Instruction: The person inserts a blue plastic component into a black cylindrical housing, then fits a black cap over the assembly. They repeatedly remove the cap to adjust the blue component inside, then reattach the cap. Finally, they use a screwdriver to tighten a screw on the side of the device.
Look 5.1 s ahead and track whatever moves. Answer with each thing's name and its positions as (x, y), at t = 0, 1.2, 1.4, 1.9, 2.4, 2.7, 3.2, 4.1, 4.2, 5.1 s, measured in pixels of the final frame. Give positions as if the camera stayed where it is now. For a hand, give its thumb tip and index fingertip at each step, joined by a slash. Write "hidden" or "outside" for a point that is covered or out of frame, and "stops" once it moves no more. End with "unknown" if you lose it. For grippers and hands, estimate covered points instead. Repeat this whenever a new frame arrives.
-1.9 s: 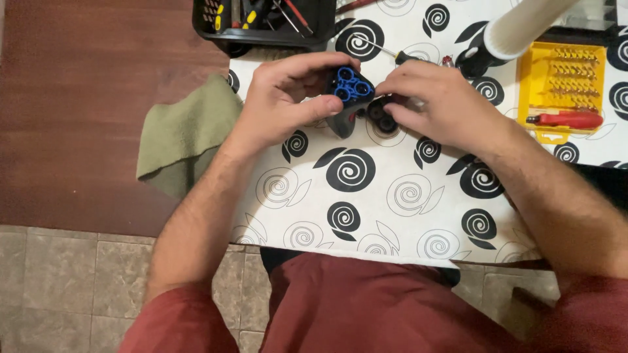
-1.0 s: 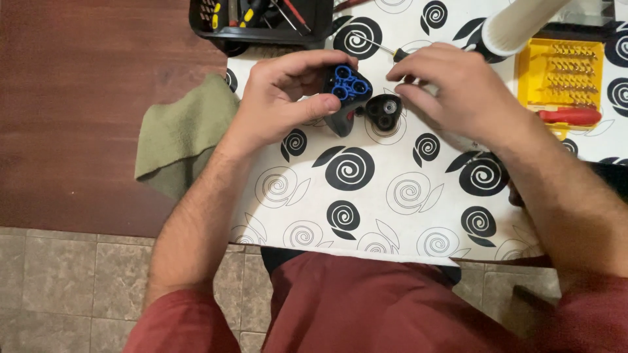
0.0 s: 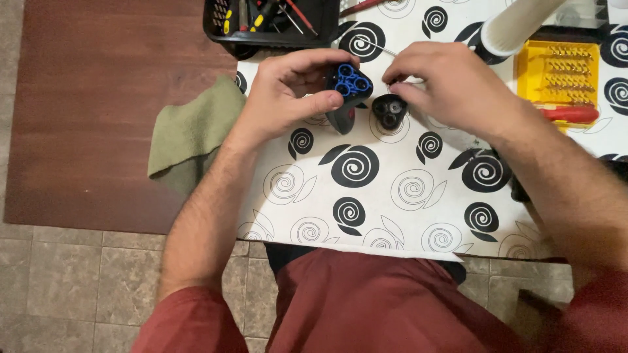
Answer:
black electric shaver body: (343, 102) (345, 102) (345, 103) (345, 103) (343, 103) (344, 102) (347, 101) (350, 98) (352, 103) (344, 89)
blue plastic three-ring retainer: (350, 80) (350, 81) (350, 82) (350, 83) (347, 84) (347, 83) (352, 83) (369, 94) (379, 102) (387, 111)
black triangular shaver head cap: (389, 111) (389, 111) (389, 111) (389, 111) (388, 113) (406, 95) (412, 90) (392, 111) stops
small round metal cutter blade: hidden (393, 108) (393, 109) (393, 109) (395, 109) (413, 93) (421, 86) (399, 105) (399, 105) hidden
left hand: (344, 98)/(349, 58) (343, 98)/(348, 57) (342, 100)/(348, 58) (342, 101)/(348, 59) (340, 102)/(345, 60) (339, 101)/(344, 59) (345, 102)/(347, 59) (368, 127)/(352, 61) (376, 134)/(361, 69) (362, 113)/(342, 53)
right hand: (391, 89)/(385, 81) (403, 117)/(396, 105) (399, 110)/(397, 99) (397, 113)/(392, 101) (385, 141)/(380, 90) (399, 122)/(406, 68) (398, 120)/(418, 64) (392, 113)/(404, 68) (392, 124)/(393, 86) (392, 107)/(394, 104)

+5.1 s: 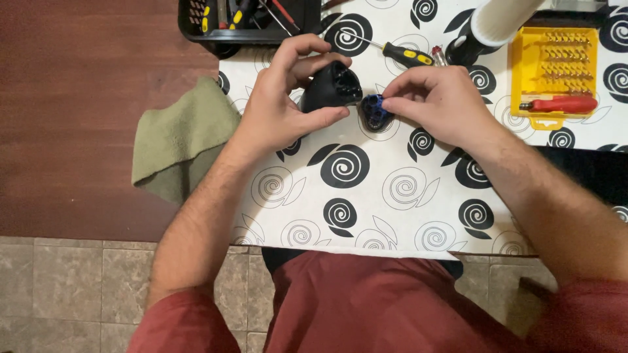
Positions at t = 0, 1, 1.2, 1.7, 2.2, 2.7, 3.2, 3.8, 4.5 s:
black electric shaver body: (329, 88) (329, 88) (329, 87) (373, 85) (449, 63) (450, 95) (417, 105) (404, 109) (395, 113)
left hand: (349, 113)/(325, 51) (349, 114)/(325, 52) (348, 112)/(323, 51) (379, 60)/(339, 27) (354, 121)/(379, 75) (370, 140)/(386, 81) (384, 145)/(388, 79) (384, 145)/(386, 82) (372, 145)/(379, 88)
right hand: (383, 103)/(385, 100) (380, 116)/(381, 102) (387, 106)/(390, 86) (372, 111)/(376, 87) (445, 99)/(465, 44) (448, 115)/(441, 76) (427, 123)/(409, 96) (418, 130)/(393, 99) (409, 132)/(389, 112)

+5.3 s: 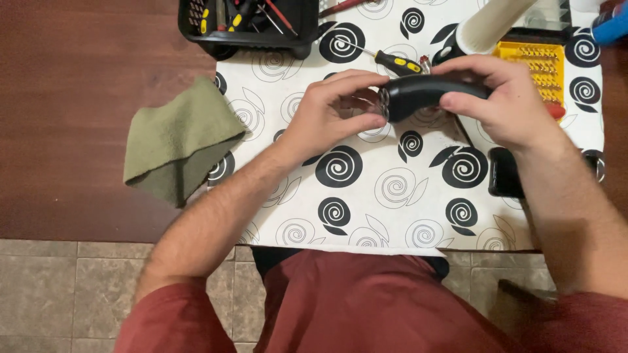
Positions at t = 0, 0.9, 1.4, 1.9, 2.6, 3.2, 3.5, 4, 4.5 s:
black electric shaver body: (434, 92) (395, 128) (397, 123) (389, 100) (389, 121) (386, 105) (389, 111) (377, 106) (390, 128)
black triangular shaver head cap: (385, 103) (395, 80) (405, 79) (384, 69) (392, 92) (387, 63) (396, 77) (355, 90) (352, 78)
left hand: (383, 124)/(388, 80) (382, 111)/(375, 73) (401, 129)/(384, 71) (391, 109)/(386, 76) (389, 125)/(386, 74) (383, 106)/(381, 74) (388, 114)/(387, 77) (394, 121)/(383, 64) (398, 146)/(400, 100)
right hand: (441, 102)/(438, 72) (407, 98)/(364, 138) (428, 95)/(363, 125) (380, 120)/(398, 77) (394, 129)/(388, 98) (399, 117)/(383, 96) (392, 123)/(383, 99) (373, 132)/(388, 75) (396, 143)/(389, 93)

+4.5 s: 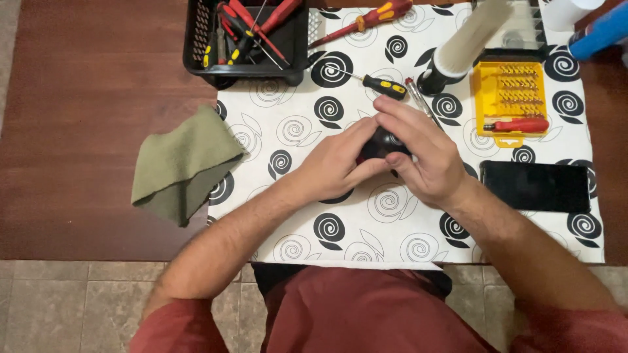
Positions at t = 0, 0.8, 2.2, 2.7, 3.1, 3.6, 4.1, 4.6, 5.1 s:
black electric shaver body: (381, 145) (353, 122) (376, 121) (377, 139) (367, 137) (350, 130) (340, 128) stops
black triangular shaver head cap: (344, 101) (337, 82) (327, 125) hidden hidden hidden hidden hidden hidden
black and yellow screwdriver: (377, 84) (377, 84) (377, 84) (377, 84) (377, 84) (369, 89) (444, 96) (392, 126) (374, 126)
left hand: (391, 161)/(390, 119) (343, 95)/(378, 100) (372, 162)/(353, 83) (370, 167)/(377, 127) (368, 159)/(378, 134) (351, 150)/(357, 127) (354, 142)/(355, 123) (355, 141)/(351, 121) (354, 138)/(349, 124)
right hand: (386, 158)/(377, 113) (352, 169)/(353, 140) (392, 128)/(407, 110) (398, 147)/(414, 109) (434, 109)/(439, 73) (388, 110)/(388, 89) (461, 108)/(478, 64) (401, 145)/(405, 112) (375, 155)/(379, 105)

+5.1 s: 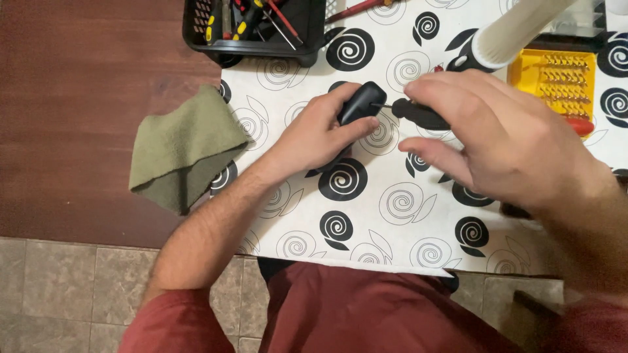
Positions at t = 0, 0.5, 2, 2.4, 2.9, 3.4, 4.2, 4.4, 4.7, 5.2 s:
black electric shaver body: (359, 106) (361, 107) (378, 134) (379, 133) (372, 124) (357, 100) (358, 82) (359, 82) (357, 76) (358, 75)
black and yellow screwdriver: (417, 114) (412, 110) (539, 186) (488, 181) (437, 167) (399, 123) (425, 123) (413, 114) (419, 115) (412, 104)
left hand: (377, 121)/(372, 105) (378, 121)/(372, 106) (396, 156)/(399, 122) (397, 154)/(399, 121) (388, 140)/(381, 107) (363, 118)/(351, 88) (356, 102)/(346, 63) (363, 103)/(347, 65) (353, 94)/(341, 58) (360, 94)/(345, 55)
right hand: (404, 145)/(417, 87) (399, 130)/(417, 97) (568, 220)/(551, 167) (500, 227)/(508, 207) (439, 204)/(435, 175) (421, 126)/(419, 130) (407, 126)/(409, 112) (420, 114)/(403, 108) (396, 115)/(391, 106) (413, 110)/(394, 95)

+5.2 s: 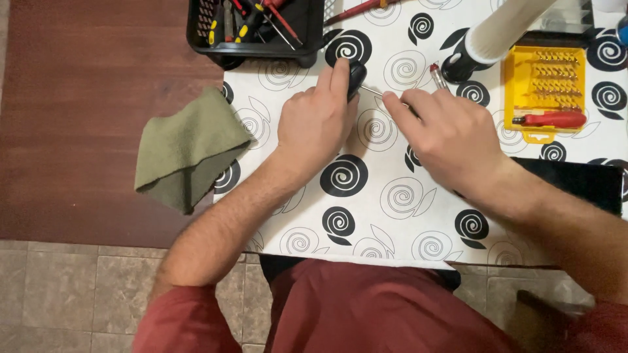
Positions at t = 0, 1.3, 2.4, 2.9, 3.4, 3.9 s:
black electric shaver body: (353, 80) (343, 85) (380, 121) (383, 126) (369, 124) (364, 136)
black and yellow screwdriver: (404, 106) (374, 98) (448, 119) (428, 135) (434, 98) (404, 121)
left hand: (356, 99)/(340, 61) (352, 98)/(334, 64) (393, 140)/(399, 100) (391, 135)/(393, 103) (376, 144)/(385, 104) (362, 153)/(375, 122)
right hand: (406, 112)/(387, 98) (402, 113)/(376, 93) (392, 137)/(411, 91) (379, 146)/(394, 109) (413, 116)/(417, 69) (410, 129)/(395, 112)

